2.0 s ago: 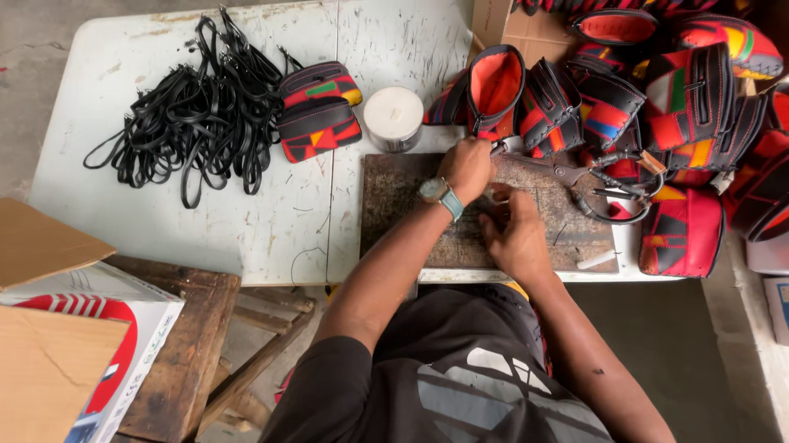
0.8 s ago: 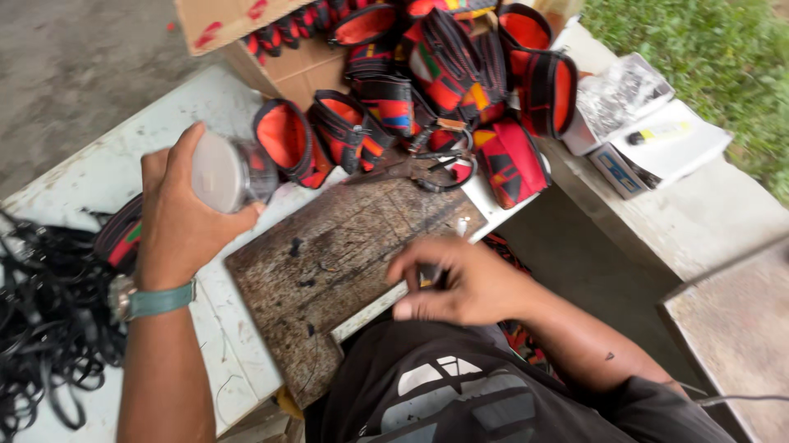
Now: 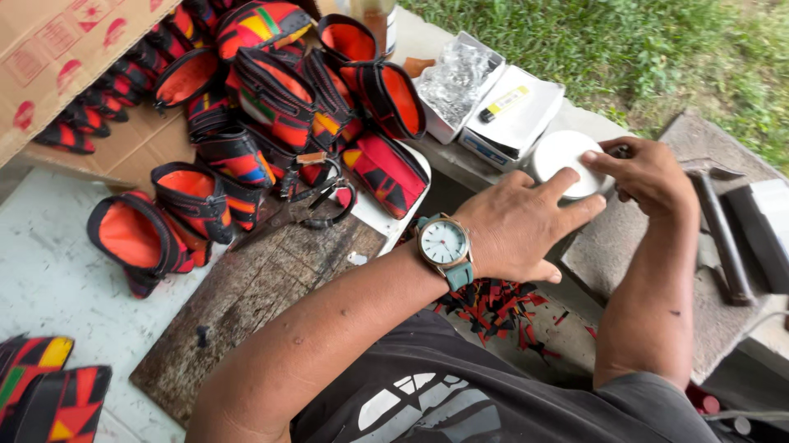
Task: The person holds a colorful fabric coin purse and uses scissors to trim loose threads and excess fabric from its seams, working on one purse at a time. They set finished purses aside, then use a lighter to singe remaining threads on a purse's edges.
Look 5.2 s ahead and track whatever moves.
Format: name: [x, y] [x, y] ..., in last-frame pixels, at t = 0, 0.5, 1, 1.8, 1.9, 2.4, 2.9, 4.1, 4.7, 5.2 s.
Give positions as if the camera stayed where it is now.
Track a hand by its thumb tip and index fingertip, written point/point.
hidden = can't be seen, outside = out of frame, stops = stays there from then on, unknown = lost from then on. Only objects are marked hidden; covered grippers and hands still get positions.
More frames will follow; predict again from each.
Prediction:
clear plastic jar with white lid: [567, 169] [535, 187] stops
red and black patchwork coin purse: [133, 236] [133, 236] [106, 254] [366, 358] [379, 348] [390, 330] [431, 311] [405, 273] [406, 269] [439, 311]
dark metal rod tool: [620, 151] hidden hidden [394, 316] [405, 306] [415, 295] [461, 274] [430, 237] [432, 229] [468, 264]
left hand: [555, 284]/[606, 198] [175, 207]/[152, 192] [71, 262]/[63, 262] [332, 364]/[345, 355] [360, 369]/[361, 354] [366, 333]/[351, 331] [412, 344]/[406, 319] [388, 284]/[373, 268] [387, 280]/[370, 264] [405, 328]/[407, 295]

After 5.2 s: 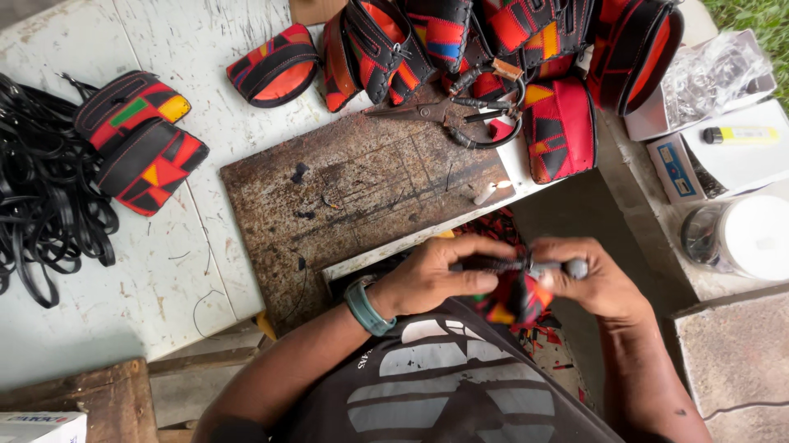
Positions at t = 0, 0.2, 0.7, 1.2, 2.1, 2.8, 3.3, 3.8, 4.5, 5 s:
red and black patchwork coin purse: [514, 292] [530, 331] [485, 293] [467, 298] [504, 250] [516, 228] [506, 235] [512, 220] [513, 216] [517, 214]
dark metal rod tool: [574, 268] [558, 284] [550, 285] [523, 271] [567, 258] [598, 223] [568, 230] [595, 193] [603, 191] [610, 191]
left hand: [492, 285]/[506, 258] [504, 326]/[525, 315] [473, 285]/[487, 260] [463, 268]/[469, 273] [491, 243]/[490, 233] [496, 250]/[507, 244] [500, 262]/[507, 259] [488, 229]/[496, 225] [491, 223]/[499, 209] [492, 217]/[498, 203]
right hand: [542, 282]/[539, 274] [553, 298]/[532, 289] [514, 317]/[488, 279] [504, 298]/[485, 282] [525, 239]/[552, 244] [557, 237]/[555, 200] [526, 245]/[524, 235] [577, 211]/[577, 177] [606, 201]/[605, 184] [609, 200]/[619, 188]

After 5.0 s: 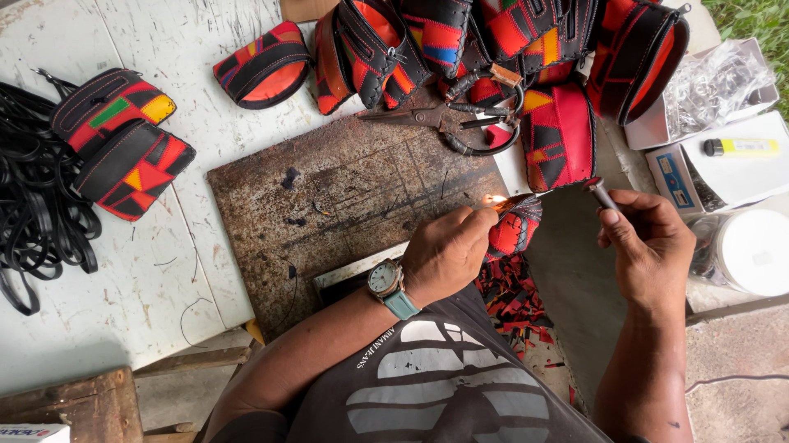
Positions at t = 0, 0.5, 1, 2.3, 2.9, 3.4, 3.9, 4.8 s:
red and black patchwork coin purse: [513, 226] [514, 227] [515, 231] [476, 242] [491, 307] [498, 267] [498, 243] [500, 241]
dark metal rod tool: [607, 202] [613, 208] [628, 213] [594, 260] [519, 277] [549, 242] [562, 211] [563, 209]
left hand: [487, 228]/[494, 215] [485, 224]/[490, 213] [488, 234]/[498, 222] [470, 281]/[474, 275] [482, 315]/[494, 319] [480, 251]/[490, 246] [480, 216]/[485, 216] [482, 219]/[484, 218]
right hand: [605, 211]/[615, 198] [610, 210]/[621, 203] [627, 209]/[631, 204] [546, 267]/[560, 253] [502, 293]/[517, 297] [515, 259]/[530, 246] [523, 220]/[535, 211] [525, 219]/[536, 208]

